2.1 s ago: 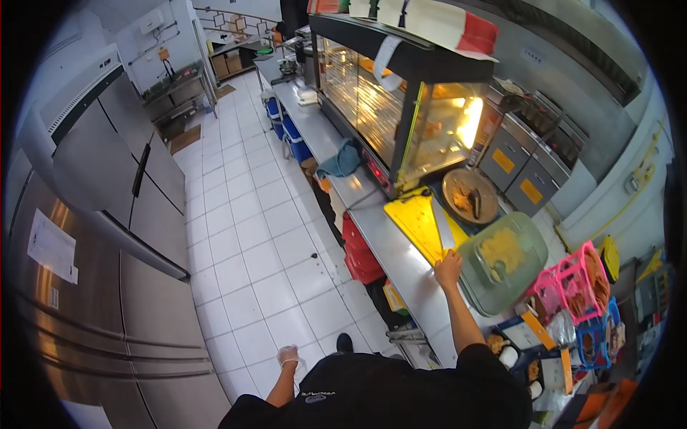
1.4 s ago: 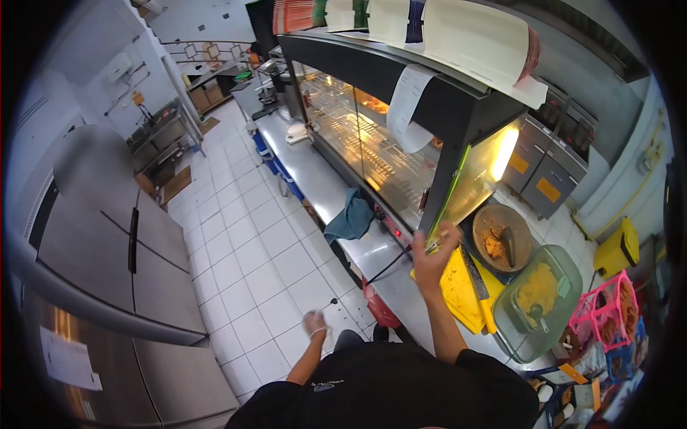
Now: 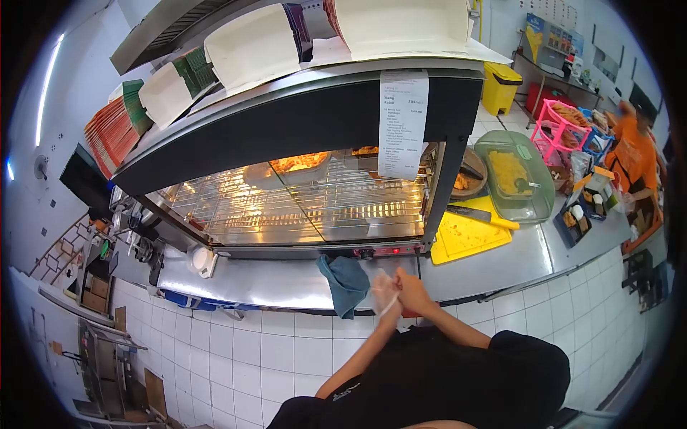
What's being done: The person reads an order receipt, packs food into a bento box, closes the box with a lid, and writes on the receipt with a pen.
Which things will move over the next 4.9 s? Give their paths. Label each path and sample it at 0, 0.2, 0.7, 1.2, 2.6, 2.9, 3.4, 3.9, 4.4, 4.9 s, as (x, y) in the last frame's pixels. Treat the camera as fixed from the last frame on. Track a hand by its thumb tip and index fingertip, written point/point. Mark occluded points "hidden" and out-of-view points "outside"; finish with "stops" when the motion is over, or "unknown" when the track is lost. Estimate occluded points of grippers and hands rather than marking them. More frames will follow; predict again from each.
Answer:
long white paper receipt: (403, 123) (403, 123) (403, 123) (474, 214) (635, 255) (631, 212) (603, 193) (610, 174) (617, 175) (612, 173)
clear plastic glove: (384, 293) (410, 297) (465, 218) hidden (439, 189) stops
left hand: (386, 278)/(382, 275) (419, 294)/(422, 290) (394, 181)/(353, 144) (461, 241)/(444, 203) (605, 289)/(605, 267) (605, 253)/(604, 238) (577, 209)/(579, 204) (599, 183)/(597, 178) (613, 185)/(605, 171) (605, 166)/(603, 167)
right hand: (391, 289)/(396, 281) (416, 294)/(418, 289) (466, 221)/(480, 215) (482, 224)/(470, 203) (634, 242)/(631, 238) (629, 205)/(627, 200) (602, 187)/(597, 184) (605, 175)/(601, 171) (611, 166)/(607, 163) (609, 168)/(606, 168)

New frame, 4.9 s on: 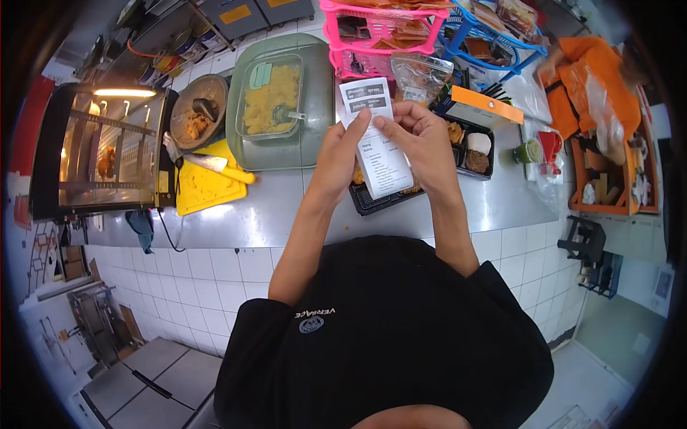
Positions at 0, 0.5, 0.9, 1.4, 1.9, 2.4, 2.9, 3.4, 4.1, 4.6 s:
long white paper receipt: (376, 137) (353, 129) (350, 132) (348, 131) (349, 131) (350, 131) (348, 129) (338, 129) (320, 133) (324, 137)
left hand: (362, 113)/(381, 109) (347, 97)/(364, 77) (350, 105)/(362, 73) (347, 98)/(369, 77) (348, 96)/(370, 78) (345, 95)/(368, 81) (344, 94)/(368, 79) (336, 93)/(358, 76) (314, 98)/(337, 80) (315, 103)/(342, 84)
right hand: (379, 121)/(378, 117) (373, 177)/(368, 179) (364, 190)/(360, 186) (363, 188)/(355, 190) stops

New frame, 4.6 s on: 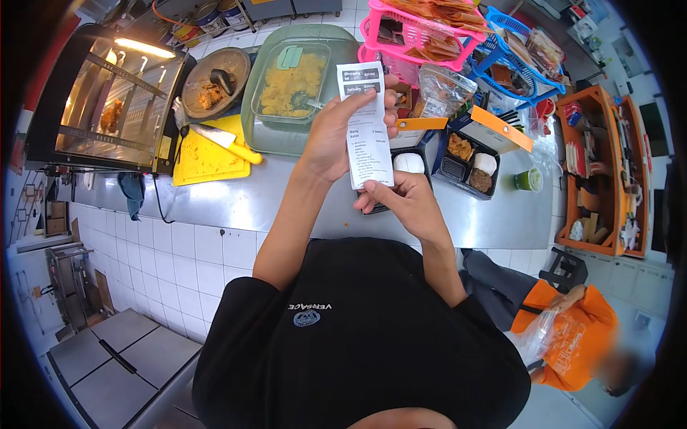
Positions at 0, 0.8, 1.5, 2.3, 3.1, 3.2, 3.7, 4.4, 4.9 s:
long white paper receipt: (366, 125) (396, 124) (458, 123) (461, 129) (456, 135) (455, 138) (445, 146) (432, 155) (430, 157)
left hand: (369, 90)/(394, 80) (365, 90)/(404, 98) (426, 205)/(438, 181) (430, 197)/(434, 196) (429, 196)/(433, 194) (428, 197)/(432, 196) (425, 194)/(427, 196) (420, 197)/(421, 199) (417, 198)/(418, 199)
right hand: (369, 184)/(359, 191) (410, 164)/(407, 166) (479, 128)/(474, 128) (480, 131)/(476, 132) (475, 128)/(470, 130) (473, 130)/(468, 131) (460, 137)/(456, 139) (443, 146)/(438, 148) (442, 148)/(435, 148)

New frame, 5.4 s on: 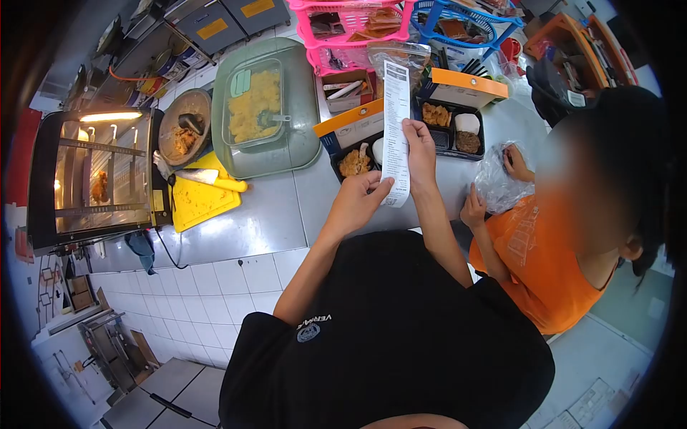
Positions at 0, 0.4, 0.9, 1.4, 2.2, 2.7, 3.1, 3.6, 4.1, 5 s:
long white paper receipt: (396, 134) (397, 134) (396, 137) (395, 138) (395, 149) (397, 148) (397, 146) (380, 139) (289, 166) (160, 206)
left hand: (392, 181)/(395, 181) (393, 181)/(397, 181) (390, 182)/(393, 186) (386, 182)/(391, 183) (385, 186)/(388, 188) (385, 186)/(386, 192) (383, 191)/(382, 192) (372, 188)/(370, 167) (297, 187)/(288, 158) (155, 200)/(160, 196)
right hand: (407, 122)/(403, 125) (409, 121)/(404, 124) (412, 118)/(406, 118) (414, 117)/(408, 117) (415, 120)/(412, 118) (419, 120)/(415, 118) (420, 120)/(412, 118) (401, 118)/(396, 115) (203, 178)/(200, 161) (154, 163)/(156, 162)

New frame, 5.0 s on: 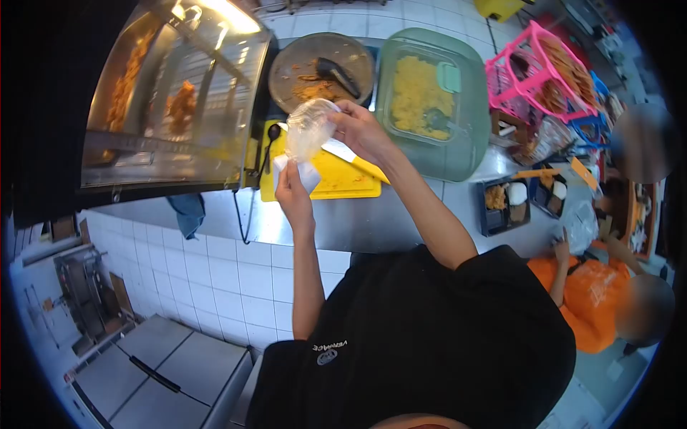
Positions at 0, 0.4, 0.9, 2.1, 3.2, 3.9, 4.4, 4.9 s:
long white paper receipt: (298, 174) (426, 182) (468, 241) (536, 238) (561, 234) (561, 223) stops
clear plastic glove: (310, 127) (444, 177) (488, 218) (532, 231) (518, 208) stops
left hand: (295, 163)/(298, 158) (426, 148)/(446, 157) (496, 209)/(495, 214) (537, 258)/(540, 252) (557, 255)/(563, 201) (559, 246)/(562, 192) stops
right hand: (331, 114)/(328, 112) (493, 162)/(479, 159) (522, 235)/(498, 211) (546, 240)/(539, 227) (519, 216)/(523, 207) stops

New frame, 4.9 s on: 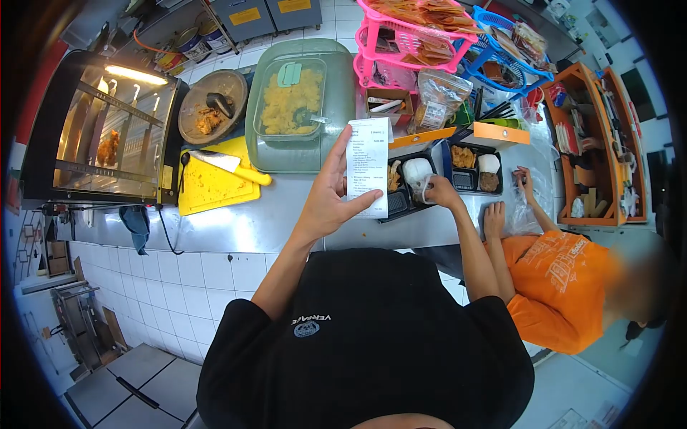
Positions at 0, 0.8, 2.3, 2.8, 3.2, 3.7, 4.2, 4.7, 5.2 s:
long white paper receipt: (367, 168) (369, 171) (367, 165) (371, 165) (363, 167) (351, 163) (337, 156) (333, 154) (337, 160)
clear plastic glove: (425, 189) (419, 185) (398, 200) (405, 202) (407, 203) (399, 214) (388, 210) stops
brown fried food piece: hidden (412, 188) (390, 202) (390, 205) (390, 206) (390, 209) (387, 202) stops
left hand: (379, 196)/(350, 126) (379, 198)/(350, 130) (377, 188)/(347, 127) (383, 187)/(352, 123) (357, 172)/(358, 133) (340, 169)/(346, 126) (324, 161)/(334, 119) (318, 157)/(331, 118) (322, 160)/(334, 123)
right hand: (423, 194)/(423, 186) (413, 189)/(414, 185) (402, 205)/(404, 202) (395, 206)/(396, 203) (401, 204)/(404, 201) (393, 215)/(396, 210) (383, 215)/(387, 211) stops

